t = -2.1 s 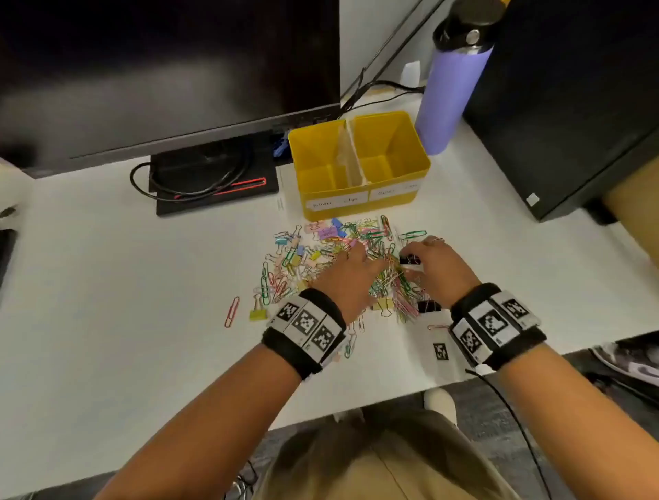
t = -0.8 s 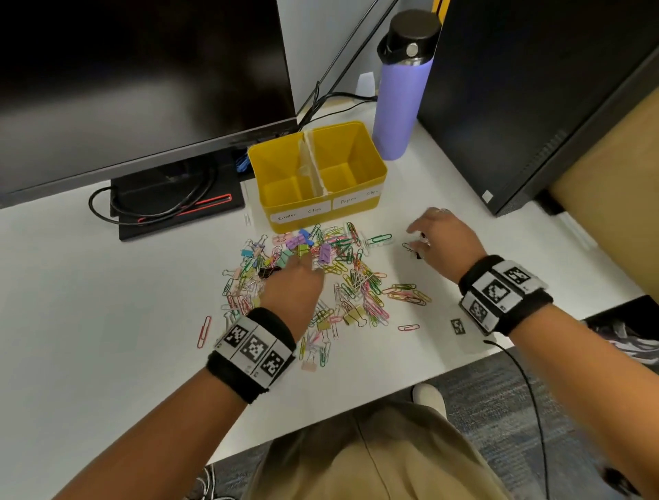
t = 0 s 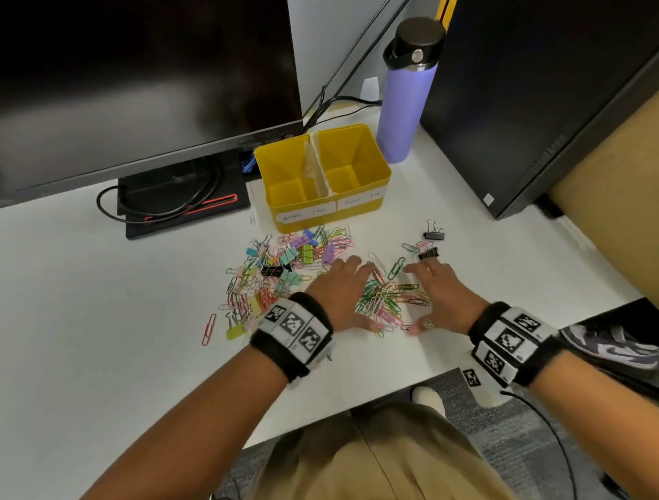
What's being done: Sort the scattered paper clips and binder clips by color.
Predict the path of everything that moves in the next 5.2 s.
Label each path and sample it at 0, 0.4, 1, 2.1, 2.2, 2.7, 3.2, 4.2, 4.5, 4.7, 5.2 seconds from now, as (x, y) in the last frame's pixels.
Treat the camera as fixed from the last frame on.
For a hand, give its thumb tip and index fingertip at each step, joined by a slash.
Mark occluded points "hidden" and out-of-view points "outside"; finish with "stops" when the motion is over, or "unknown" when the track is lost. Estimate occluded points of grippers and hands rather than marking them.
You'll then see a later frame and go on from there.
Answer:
purple binder clip: hidden hidden hidden (340, 249) (359, 235) (370, 233) (381, 230) stops
bunch of colored paper clips: (385, 296) (374, 282) (377, 165) (344, 180) stops
left hand: (375, 325)/(370, 264) (343, 286)/(349, 269) (360, 158)/(349, 156) (251, 290)/(287, 254) (241, 302)/(277, 266) (293, 309)/(308, 283) (245, 349)/(273, 308) (275, 339)/(275, 323) (273, 326)/(275, 326) (269, 311)/(270, 309) (237, 293)/(256, 290)
right hand: (409, 335)/(404, 270) (401, 288)/(390, 275) (390, 175)/(387, 172) (342, 245)/(345, 246) (359, 234)/(366, 234) (324, 239)/(307, 243) (317, 273)/(293, 273) (309, 307)/(308, 301) (318, 292)/(305, 296) (304, 327)/(299, 317) (324, 297)/(320, 297)

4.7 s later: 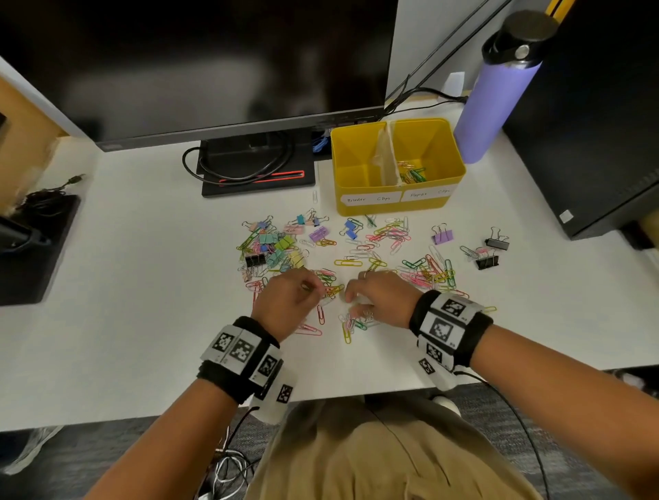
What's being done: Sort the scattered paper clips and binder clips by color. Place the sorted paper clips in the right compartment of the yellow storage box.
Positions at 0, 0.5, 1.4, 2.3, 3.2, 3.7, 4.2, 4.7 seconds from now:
small teal binder clip: hidden (304, 268) (388, 270) (415, 260) (469, 226) stops
bunch of colored paper clips: hidden hidden hidden hidden (432, 275) (405, 267) (405, 277) (418, 272)
left hand: (321, 284)/(322, 283) (296, 262)/(314, 262) (389, 271)/(391, 252) (417, 270)/(424, 277) (390, 251)/(385, 225) (390, 301)/(384, 261) (403, 309)/(384, 259) (377, 257)/(380, 246)
right hand: (350, 306)/(346, 297) (373, 282)/(370, 282) (401, 270)/(399, 269) (425, 259)/(423, 255) (477, 291)/(474, 268) (428, 282)/(416, 252) (423, 302)/(414, 261) (448, 279)/(440, 273)

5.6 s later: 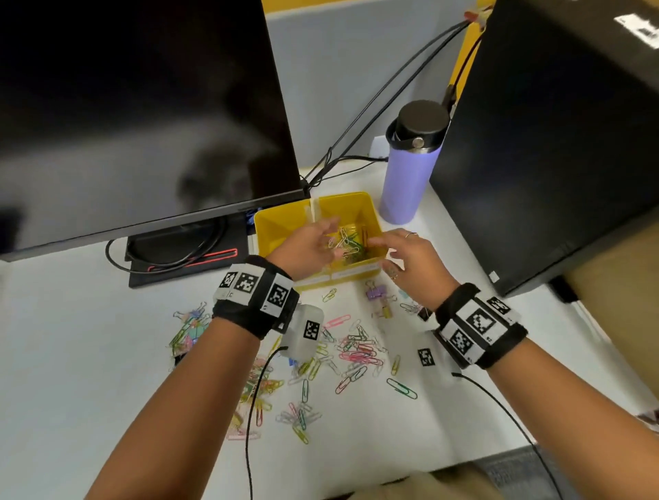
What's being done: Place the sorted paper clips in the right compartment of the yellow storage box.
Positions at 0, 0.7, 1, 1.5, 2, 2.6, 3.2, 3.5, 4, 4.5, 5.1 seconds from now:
black binder clip: (424, 313) (420, 310) (401, 336) (428, 320) stops
yellow binder clip: hidden hidden hidden hidden hidden hidden hidden hidden hidden (182, 397) (127, 387)
left hand: (343, 255)/(340, 218) (361, 353)/(339, 317) (353, 371)/(344, 338) (352, 379)/(372, 346) (300, 381)/(292, 362) (269, 385)/(282, 368) (195, 378)/(216, 362) (217, 415)/(223, 394) (189, 401)/(190, 396) (161, 376)/(164, 364) (129, 384)/(132, 379)
right hand: (382, 261)/(368, 241) (432, 358)/(414, 327) (421, 373)/(399, 346) (443, 338)/(427, 320) (364, 362)/(338, 337) (308, 333)/(279, 311) (293, 361)/(264, 339) (286, 398)/(264, 384) (276, 404)/(269, 398) (230, 406)/(229, 392) (198, 425)/(197, 424)

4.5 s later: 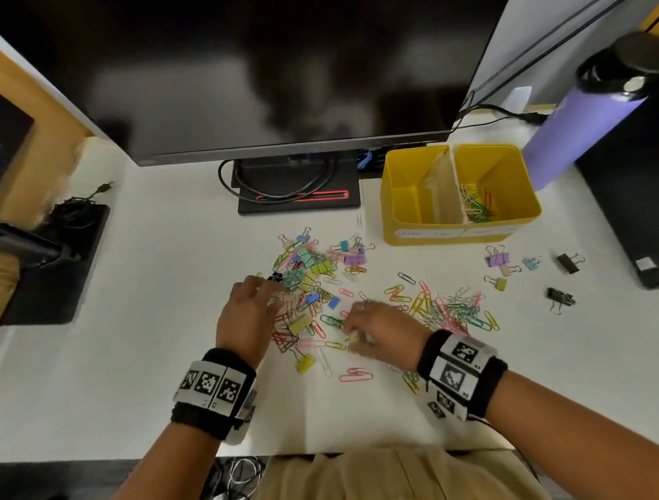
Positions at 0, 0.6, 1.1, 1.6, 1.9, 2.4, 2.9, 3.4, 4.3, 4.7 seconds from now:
yellow binder clip: (299, 325) (252, 305) (248, 321) (238, 330) (259, 347) stops
small yellow binder clip: (305, 363) (303, 364) (333, 302) hidden hidden hidden hidden hidden hidden hidden
bunch of colored paper clips: (448, 309) (448, 309) (448, 309) (448, 309) (420, 316) (395, 329) (412, 330) (406, 332) (488, 249) (487, 198)
left hand: (281, 301)/(282, 290) (253, 302)/(252, 299) (237, 313)/(259, 312) (225, 320)/(229, 316) (238, 334)/(232, 315) (356, 408)/(358, 357) (381, 374)/(382, 333) (378, 416)/(372, 319) (487, 249)/(481, 235) (496, 177)/(480, 164)
right hand: (351, 342)/(346, 329) (318, 353)/(314, 352) (336, 302)/(318, 297) (281, 334)/(260, 334) (374, 341)/(344, 356) (432, 370)/(431, 320) (470, 376)/(479, 311) (449, 375)/(444, 304) (517, 251)/(524, 250) (510, 166)/(507, 168)

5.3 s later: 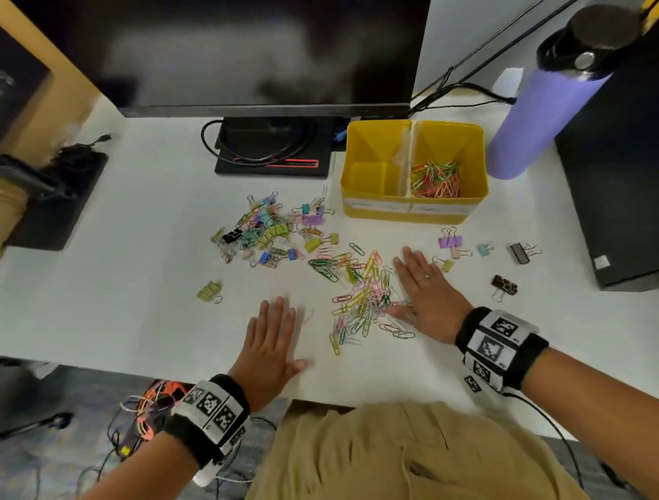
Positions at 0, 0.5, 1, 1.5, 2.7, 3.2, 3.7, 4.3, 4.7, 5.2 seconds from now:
bunch of colored paper clips: (360, 294) (366, 294) (359, 299) (381, 296) (436, 180) stops
bunch of colored paper clips: hidden hidden hidden hidden (378, 297) (366, 295) (339, 312) (367, 306) (392, 304) (385, 300)
left hand: (305, 349)/(286, 307) (375, 297)/(350, 245) (369, 346)/(341, 285) (339, 298)/(360, 274) (329, 216)/(334, 216) (337, 239)/(336, 236) (299, 265)/(298, 248) (342, 338)/(329, 295) (377, 326)/(380, 272) (390, 329)/(374, 283)
right hand: (389, 304)/(396, 257) (383, 333)/(386, 266) (374, 301)/(354, 267) (429, 289)/(402, 269) (421, 239)/(414, 227) (392, 276)/(385, 257) (337, 297)/(324, 269) (386, 320)/(374, 285) (410, 323)/(406, 283) (392, 310)/(384, 281)

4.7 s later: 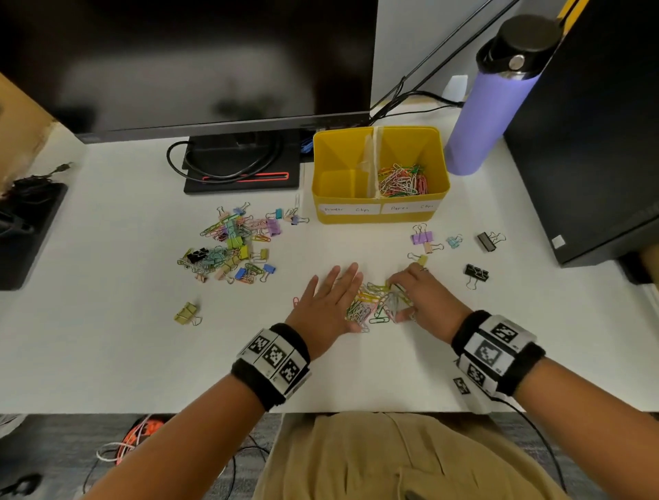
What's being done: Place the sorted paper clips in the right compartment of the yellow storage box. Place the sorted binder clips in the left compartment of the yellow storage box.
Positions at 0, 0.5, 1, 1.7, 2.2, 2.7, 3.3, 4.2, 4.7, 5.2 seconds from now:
small blue binder clip: (241, 273) (241, 273) (241, 273) (240, 273) (239, 273) (241, 271) (217, 284) (228, 297) stops
bunch of colored paper clips: (375, 303) (367, 300) (366, 292) (399, 178) stops
small bunch of colored paper clips: hidden hidden hidden (345, 329) (345, 329) (345, 329) (344, 327) (344, 324) (363, 312) (358, 318)
left hand: (363, 326)/(360, 273) (375, 328)/(355, 285) (337, 305)/(340, 282) (393, 145)/(389, 155) (245, 275)/(240, 265) (243, 270)/(236, 269) (211, 286)/(209, 286) (299, 343)/(298, 291) (336, 310)/(355, 277) (353, 335)/(349, 283)
right hand: (394, 320)/(386, 281) (376, 309)/(365, 282) (411, 288)/(387, 281) (411, 173)/(406, 170) (286, 262)/(271, 256) (280, 265)/(266, 261) (250, 286)/(231, 275) (366, 298)/(363, 266) (414, 311)/(405, 283) (358, 343)/(376, 275)

